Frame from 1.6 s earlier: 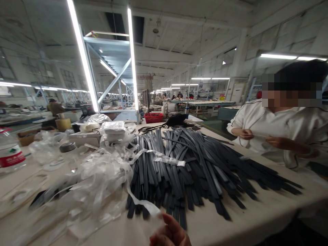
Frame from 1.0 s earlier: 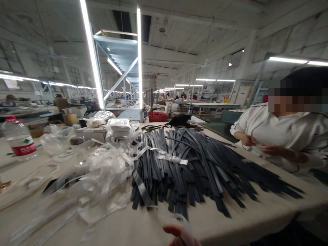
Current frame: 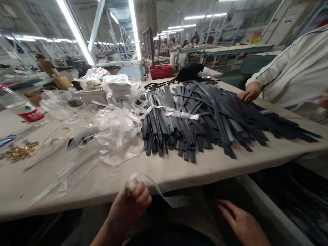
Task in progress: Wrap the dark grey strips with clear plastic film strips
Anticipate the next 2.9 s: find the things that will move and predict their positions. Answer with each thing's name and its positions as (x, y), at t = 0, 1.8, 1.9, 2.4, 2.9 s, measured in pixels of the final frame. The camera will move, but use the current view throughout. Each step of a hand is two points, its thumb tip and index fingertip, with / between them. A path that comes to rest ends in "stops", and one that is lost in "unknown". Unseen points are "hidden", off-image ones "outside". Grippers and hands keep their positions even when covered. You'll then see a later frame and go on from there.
clear plastic film sleeve: (159, 191) (195, 156) (198, 163) (199, 171) (203, 172)
dark grey strip: hidden (206, 190) (206, 191) (222, 185) (224, 206)
left hand: (130, 183)/(135, 193) (197, 153)/(197, 155) (201, 160)/(200, 162) (200, 166)/(201, 167) (203, 168)/(205, 171)

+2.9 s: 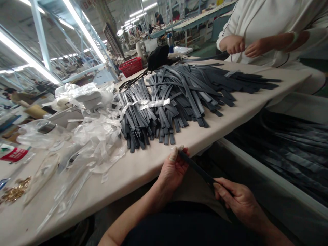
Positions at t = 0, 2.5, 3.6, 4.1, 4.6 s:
clear plastic film sleeve: (178, 150) (172, 139) (182, 140) (185, 146) (142, 116)
dark grey strip: (201, 172) (187, 159) (194, 166) (196, 169) (171, 148)
left hand: (177, 147)/(180, 148) (184, 152)/(185, 155) (194, 161)/(192, 163) (190, 156)/(192, 154) (157, 125)/(156, 119)

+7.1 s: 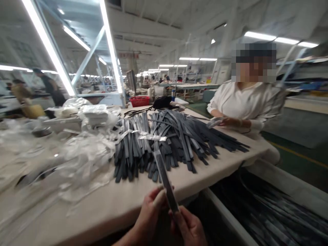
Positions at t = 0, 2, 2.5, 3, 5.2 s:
clear plastic film sleeve: (165, 179) hidden (165, 227) (142, 208) hidden
dark grey strip: (170, 195) (175, 215) (152, 207) (141, 206) hidden
left hand: (168, 191)/(172, 190) outside (153, 194)/(158, 205) (123, 167)/(129, 172) (103, 204)/(109, 201)

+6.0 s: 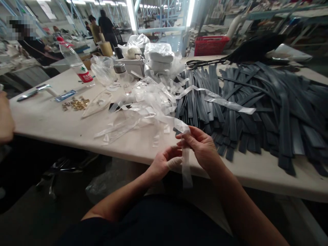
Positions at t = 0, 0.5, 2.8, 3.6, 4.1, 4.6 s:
clear plastic film sleeve: (182, 130) (185, 136) (217, 157) (197, 145) (202, 143) (206, 141)
dark grey strip: hidden hidden (214, 178) (223, 183) (234, 188) (231, 186)
dark grey strip: hidden hidden (220, 185) (235, 190) (256, 210) (245, 195)
left hand: (183, 158)/(184, 149) (198, 176)/(199, 180) (243, 178)/(242, 180) (219, 154)/(216, 154) (211, 145)/(210, 149) (233, 166)/(229, 169)
right hand: (183, 133)/(182, 129) (182, 131)/(180, 127) (225, 213)/(216, 194) (229, 197)/(216, 195) (245, 211)/(237, 220) (237, 198)/(224, 198)

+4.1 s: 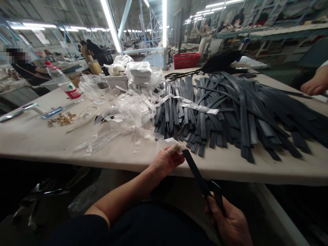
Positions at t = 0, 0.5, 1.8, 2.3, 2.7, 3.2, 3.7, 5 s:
clear plastic film sleeve: (172, 143) (173, 140) (176, 182) (176, 186) (180, 191) (178, 191) (174, 186) (172, 183)
dark grey strip: (199, 179) (196, 178) (189, 206) (187, 205) (180, 191) (174, 184) (168, 176) (168, 176)
dark grey strip: (218, 197) (210, 185) hidden (215, 223) (206, 210) (196, 199) (183, 185) (183, 186)
left hand: (178, 143)/(180, 148) (193, 158)/(194, 163) (179, 180)/(184, 182) (180, 184)/(184, 185) (172, 176)/(177, 176) (170, 172)/(173, 173) (174, 179)/(179, 179) (161, 160)/(166, 159)
right hand: (208, 198)/(206, 210) (201, 188)/(195, 192) unknown

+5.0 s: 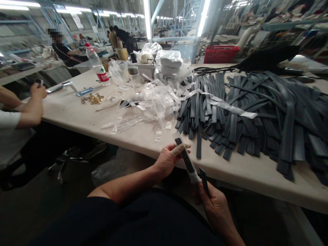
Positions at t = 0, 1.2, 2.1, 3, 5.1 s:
clear plastic film sleeve: (194, 178) (225, 189) (195, 166) (197, 176) hidden
dark grey strip: (191, 169) (221, 180) (190, 153) (204, 161) hidden
dark grey strip: (204, 183) (236, 164) (230, 224) (219, 191) outside
left hand: (189, 153)/(191, 153) (231, 142)/(238, 157) (179, 94)/(192, 107) (219, 99)/(231, 124) outside
right hand: (197, 183)/(196, 194) (230, 172)/(212, 174) (231, 216)/(218, 213) (209, 193)/(206, 179) outside

